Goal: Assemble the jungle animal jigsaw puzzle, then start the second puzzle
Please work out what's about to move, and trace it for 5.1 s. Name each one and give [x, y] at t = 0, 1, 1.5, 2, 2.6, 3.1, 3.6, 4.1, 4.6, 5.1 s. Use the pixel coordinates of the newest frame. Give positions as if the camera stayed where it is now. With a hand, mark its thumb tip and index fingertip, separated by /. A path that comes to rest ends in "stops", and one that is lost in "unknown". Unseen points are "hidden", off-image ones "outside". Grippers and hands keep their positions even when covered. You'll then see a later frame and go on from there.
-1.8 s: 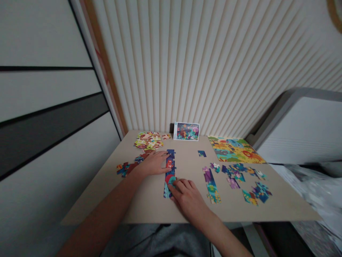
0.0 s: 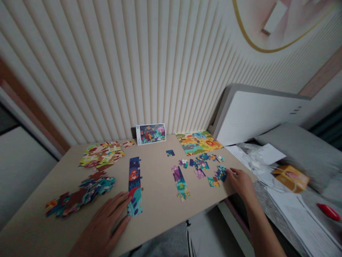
teal leaf-pattern puzzle piece: [221, 173] [215, 168] [149, 201] [143, 203] [146, 202] stops
orange, brown and teal puzzle piece: [214, 182] [214, 182] [214, 182] [214, 182] [214, 182] [214, 182] [214, 182] [212, 180] [200, 183] [171, 195]
left hand: [127, 218]/[132, 198] [127, 218]/[132, 198] [128, 218]/[134, 197] [130, 224]/[142, 205] [129, 223]/[142, 205] [129, 221]/[140, 205] [126, 220]/[139, 205] [126, 221]/[139, 206] [128, 221]/[139, 205] [168, 216]/[175, 206]
right hand: [228, 171]/[228, 171] [219, 171]/[219, 167] [155, 195]/[152, 193] [151, 195]/[151, 196] [165, 209]/[162, 211] [215, 187]/[216, 185] unknown

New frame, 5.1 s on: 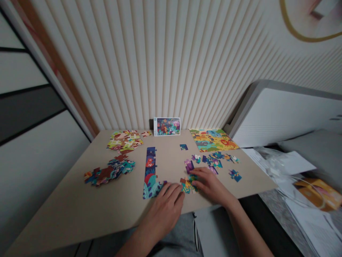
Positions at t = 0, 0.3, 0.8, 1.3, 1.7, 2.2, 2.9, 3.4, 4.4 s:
left hand: [180, 203]/[187, 196] [179, 204]/[187, 196] [178, 203]/[187, 195] [182, 205]/[189, 194] [183, 204]/[189, 194] [184, 205]/[190, 193] [185, 200]/[191, 192] [182, 190]/[189, 183] [186, 193]/[192, 186]
right hand: [193, 183]/[188, 173] [199, 193]/[193, 184] [199, 192]/[194, 184] [199, 191]/[191, 185] [195, 194]/[189, 188] [200, 193]/[193, 184] [200, 190]/[193, 185] stops

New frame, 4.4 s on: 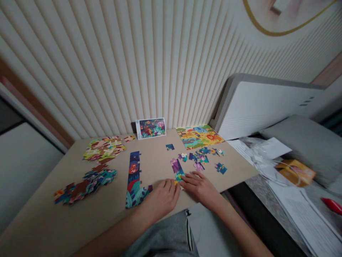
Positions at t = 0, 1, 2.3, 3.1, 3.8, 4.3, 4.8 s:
orange, brown and teal puzzle piece: [176, 183] [176, 182] [159, 163] stops
white and teal puzzle piece: [220, 152] [220, 152] [221, 153] [173, 190] [172, 186] stops
left hand: [174, 193]/[179, 185] [173, 195]/[178, 186] [152, 171]/[160, 165] [171, 198]/[174, 185] [170, 195]/[173, 189] [174, 201]/[178, 192] [175, 201]/[178, 191]
right hand: [185, 189]/[179, 184] [185, 190]/[178, 184] [219, 154]/[222, 151] [180, 198]/[170, 182] [188, 191]/[182, 187] stops

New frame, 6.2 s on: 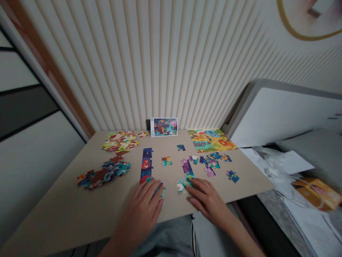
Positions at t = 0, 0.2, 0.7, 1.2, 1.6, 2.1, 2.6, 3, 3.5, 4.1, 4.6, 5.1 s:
white rabbit-head puzzle piece: [193, 159] [193, 159] [193, 158] [194, 155] [187, 167] [177, 182] [174, 191] [172, 190] [173, 188] [173, 186] [174, 185] [177, 186]
left hand: [162, 200]/[167, 188] [149, 195]/[154, 181] [145, 197]/[150, 183] [143, 198]/[149, 184] [144, 197]/[148, 183] [158, 197]/[163, 184] [170, 200]/[171, 183] [168, 200]/[168, 187] [172, 197]/[170, 185] [180, 213]/[180, 195] [188, 218]/[185, 194] [184, 220]/[183, 196]
right hand: [193, 200]/[187, 188] [191, 202]/[184, 190] [200, 163]/[192, 155] [196, 157]/[195, 154] [189, 166]/[189, 163] [179, 177]/[177, 175] [174, 185]/[169, 179] [179, 179]/[175, 175] [193, 178]/[188, 176] [190, 184]/[185, 181] [192, 191]/[185, 186] [203, 183]/[198, 177]

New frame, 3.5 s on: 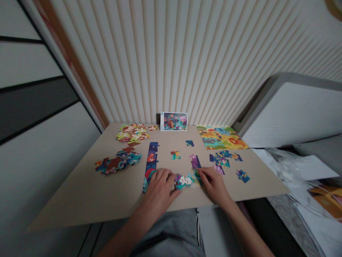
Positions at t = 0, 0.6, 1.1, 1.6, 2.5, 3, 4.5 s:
left hand: [179, 190]/[178, 178] [188, 205]/[188, 188] [194, 211]/[193, 189] [191, 212]/[191, 190] [148, 190]/[151, 178] stops
right hand: [201, 174]/[197, 171] [198, 179]/[193, 176] [199, 187]/[193, 180] [211, 179]/[206, 174] [222, 181]/[220, 172] [245, 185]/[245, 180] [222, 180]/[220, 170]

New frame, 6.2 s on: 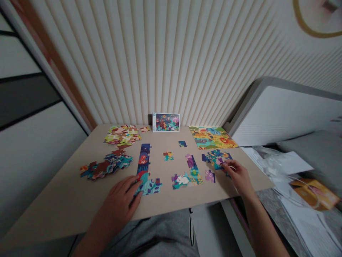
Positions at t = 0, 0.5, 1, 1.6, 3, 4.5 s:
orange, brown and teal puzzle piece: [168, 156] [168, 156] [168, 156] [168, 156] [163, 186] [157, 187]
teal, purple and yellow puzzle piece: [219, 164] [199, 171] [212, 163] stops
left hand: [140, 194]/[143, 183] [140, 194]/[144, 181] [144, 197]/[155, 185] [139, 202]/[150, 187] [139, 203]/[148, 191] [137, 202]/[145, 189]
right hand: [224, 164]/[224, 163] [206, 172]/[204, 166] [217, 164]/[218, 163] [178, 160]/[175, 154] [166, 193]/[159, 181] [226, 177]/[224, 174]

